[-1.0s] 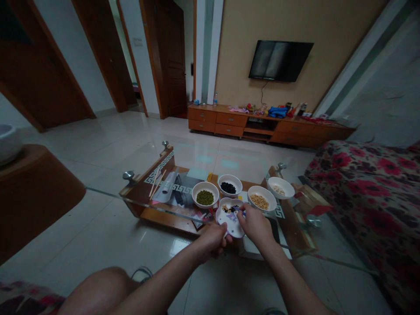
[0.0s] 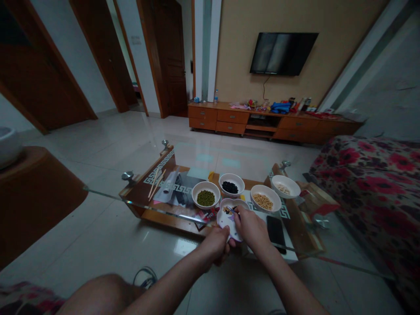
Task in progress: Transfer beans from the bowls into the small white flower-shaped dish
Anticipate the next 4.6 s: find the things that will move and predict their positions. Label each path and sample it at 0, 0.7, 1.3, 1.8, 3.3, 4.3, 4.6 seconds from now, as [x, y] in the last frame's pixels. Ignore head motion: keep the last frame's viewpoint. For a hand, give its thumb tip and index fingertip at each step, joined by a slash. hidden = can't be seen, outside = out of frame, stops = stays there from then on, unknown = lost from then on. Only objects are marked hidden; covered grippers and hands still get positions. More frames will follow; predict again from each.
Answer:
purple tweezers: [235, 211] [235, 211] [236, 210] [268, 203] [243, 216] stops
right hand: [236, 214]/[236, 213] [235, 214]/[235, 213] [237, 212]/[236, 211] [267, 205]/[270, 205] [243, 219]/[243, 219] stops

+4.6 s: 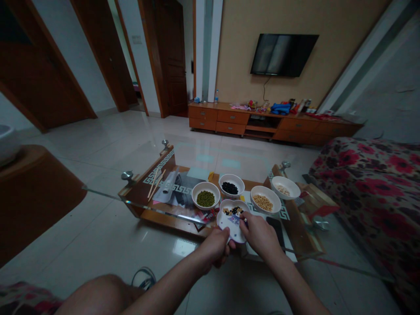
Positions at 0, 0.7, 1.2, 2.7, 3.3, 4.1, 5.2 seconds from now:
purple tweezers: [242, 219] [270, 205] [273, 205] [246, 218] [244, 216] [243, 195] [249, 215]
right hand: [242, 220]/[241, 220] [268, 208]/[268, 207] [273, 207]/[274, 206] [247, 220]/[245, 220] [246, 219]/[244, 218] [244, 198]/[243, 197] [248, 217]/[247, 217]

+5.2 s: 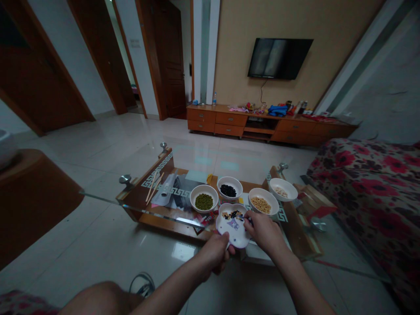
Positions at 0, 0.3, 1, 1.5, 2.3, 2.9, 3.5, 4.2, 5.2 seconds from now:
purple tweezers: [247, 218] [246, 218] [247, 218] [248, 219] [260, 207] [254, 214] [252, 215] [246, 216] [246, 215]
right hand: [246, 220]/[246, 219] [246, 221]/[245, 221] [247, 220]/[247, 220] [247, 221]/[247, 221] [258, 208]/[258, 207] [254, 213]/[254, 213] [251, 219]/[251, 219] [246, 217]/[246, 218] [245, 216]/[244, 217]

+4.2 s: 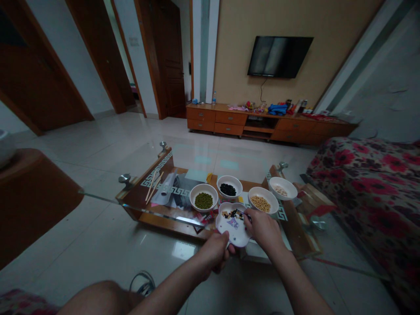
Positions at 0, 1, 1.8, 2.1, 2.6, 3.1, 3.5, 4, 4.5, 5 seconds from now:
purple tweezers: [246, 214] [246, 214] [242, 198] [247, 200] [243, 216] [241, 215] [242, 216] [243, 215] [265, 202] [247, 212]
right hand: [245, 216]/[245, 217] [244, 215]/[244, 216] [242, 200]/[241, 198] [246, 203]/[245, 201] [243, 216]/[241, 216] [241, 216]/[240, 216] [241, 218]/[241, 216] [242, 215]/[241, 215] [264, 204]/[266, 203] [245, 214]/[245, 214]

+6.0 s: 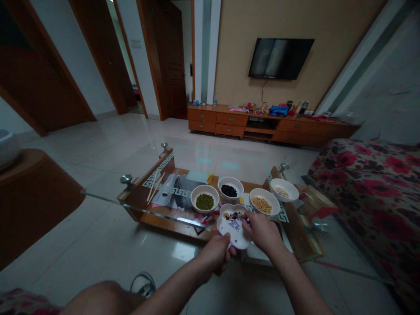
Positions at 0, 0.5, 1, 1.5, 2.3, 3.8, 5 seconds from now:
purple tweezers: [245, 219] [243, 214] [243, 199] [244, 215] [241, 218] [265, 206] [240, 222]
right hand: [245, 220]/[244, 220] [243, 215]/[241, 215] [243, 200]/[242, 198] [244, 216]/[243, 215] [241, 220]/[240, 219] [263, 207]/[266, 208] [240, 224]/[238, 222]

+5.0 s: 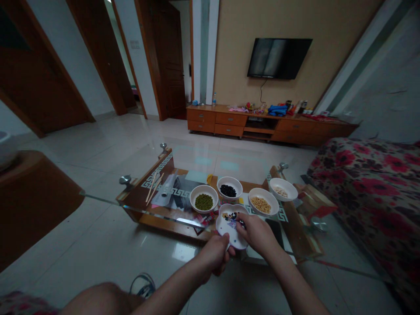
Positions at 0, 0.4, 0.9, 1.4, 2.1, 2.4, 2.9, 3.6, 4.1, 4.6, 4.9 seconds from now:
purple tweezers: [239, 221] [239, 221] [238, 221] [237, 221] [242, 207] [243, 199] [239, 219] [235, 220] stops
right hand: [238, 223]/[237, 222] [238, 222]/[236, 221] [237, 222]/[235, 220] [236, 222]/[233, 220] [240, 207]/[237, 203] [244, 201]/[243, 199] [238, 221]/[237, 220] [235, 223]/[232, 221] stops

